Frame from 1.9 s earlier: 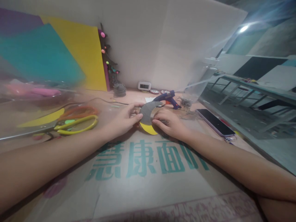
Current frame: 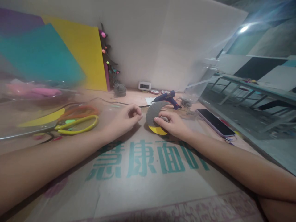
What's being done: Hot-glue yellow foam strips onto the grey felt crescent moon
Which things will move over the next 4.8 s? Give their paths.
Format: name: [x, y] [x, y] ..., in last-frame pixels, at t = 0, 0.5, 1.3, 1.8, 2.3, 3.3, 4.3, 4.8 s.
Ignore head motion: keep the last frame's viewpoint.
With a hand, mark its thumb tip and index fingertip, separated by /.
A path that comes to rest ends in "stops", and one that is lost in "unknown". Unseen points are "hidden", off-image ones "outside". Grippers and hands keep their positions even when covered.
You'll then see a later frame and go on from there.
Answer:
left hand: [143, 116]/[140, 116] [143, 117]/[144, 118] [145, 113]/[142, 120] [144, 112]/[143, 118] [144, 113]/[143, 119] [144, 113]/[143, 120] [148, 117]/[145, 122] [149, 117]/[143, 123]
right hand: [155, 119]/[160, 124] [155, 119]/[159, 124] [153, 122]/[153, 124] stops

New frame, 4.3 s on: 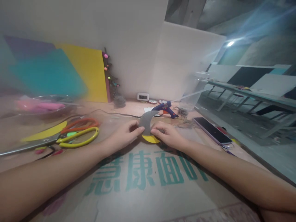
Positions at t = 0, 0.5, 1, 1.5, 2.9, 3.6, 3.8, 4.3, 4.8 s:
grey and yellow crescent moon: [145, 124] [146, 124] [146, 124] [146, 124] [147, 126] [143, 121] [141, 118] [137, 117] [140, 122]
left hand: [145, 128]/[143, 132] [147, 128]/[141, 134] [146, 129]/[144, 133] [145, 131]/[143, 135] [146, 131]/[141, 138] [143, 126]/[145, 127] [140, 122]/[142, 124] [143, 124]/[142, 122] [145, 126]/[142, 125]
right hand: [150, 130]/[152, 136] [151, 131]/[152, 136] [150, 134]/[151, 136] [150, 133]/[153, 137] [150, 134]/[155, 139] [154, 128]/[153, 135] [151, 133]/[151, 133] [152, 132]/[155, 135] [148, 140]/[153, 141]

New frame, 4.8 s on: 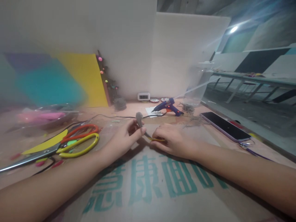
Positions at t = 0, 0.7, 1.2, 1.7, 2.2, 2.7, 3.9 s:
blue hot glue gun: [167, 105] [167, 105] [167, 105] [167, 105] [167, 105] [167, 105] [178, 101]
left hand: [147, 128]/[144, 127] [146, 129]/[145, 127] [142, 131]/[144, 134] [143, 125]/[139, 136] stops
right hand: [152, 143]/[157, 143] [155, 140]/[156, 143] [153, 141]/[153, 142] [152, 143]/[155, 143] [153, 148]/[157, 148] [154, 164]/[157, 157] [173, 104]/[176, 107]

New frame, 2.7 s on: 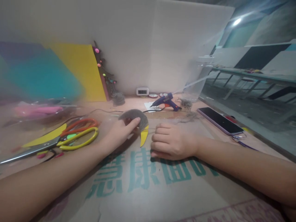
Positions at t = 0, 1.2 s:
blue hot glue gun: [166, 101] [177, 96]
right hand: [152, 155]/[155, 150] [172, 99]/[174, 102]

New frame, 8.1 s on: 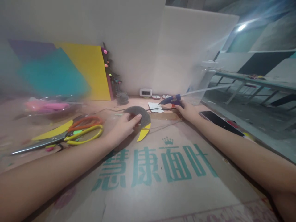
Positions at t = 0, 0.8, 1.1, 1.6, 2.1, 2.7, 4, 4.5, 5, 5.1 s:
grey and yellow crescent moon: [144, 115] [144, 116] [144, 116] [145, 116] [144, 115] [146, 118] [152, 114] stops
left hand: [142, 115]/[139, 120] [143, 116]/[142, 120] [143, 116]/[142, 120] [143, 115]/[142, 120] [145, 115]/[141, 119] [145, 118]/[142, 124] [152, 135]/[152, 134] [152, 132]/[154, 130] [151, 133]/[148, 133] [149, 134]/[147, 133]
right hand: [176, 105]/[176, 102] [175, 107]/[176, 101] [176, 106]/[177, 101] [179, 100]/[181, 102] [153, 132]/[152, 124] [156, 126]/[155, 127] [157, 121]/[159, 126] [155, 127]/[155, 125] [156, 123]/[159, 127] [156, 123]/[159, 127]

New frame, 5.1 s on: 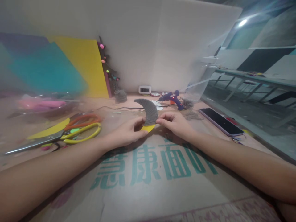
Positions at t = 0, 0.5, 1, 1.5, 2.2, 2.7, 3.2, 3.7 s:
left hand: [148, 131]/[146, 131] [149, 131]/[153, 126] [151, 131]/[151, 129] [153, 133]/[149, 133] [153, 130]/[151, 128] [148, 121]/[144, 128] [149, 123]/[142, 132] [150, 126]/[143, 132]

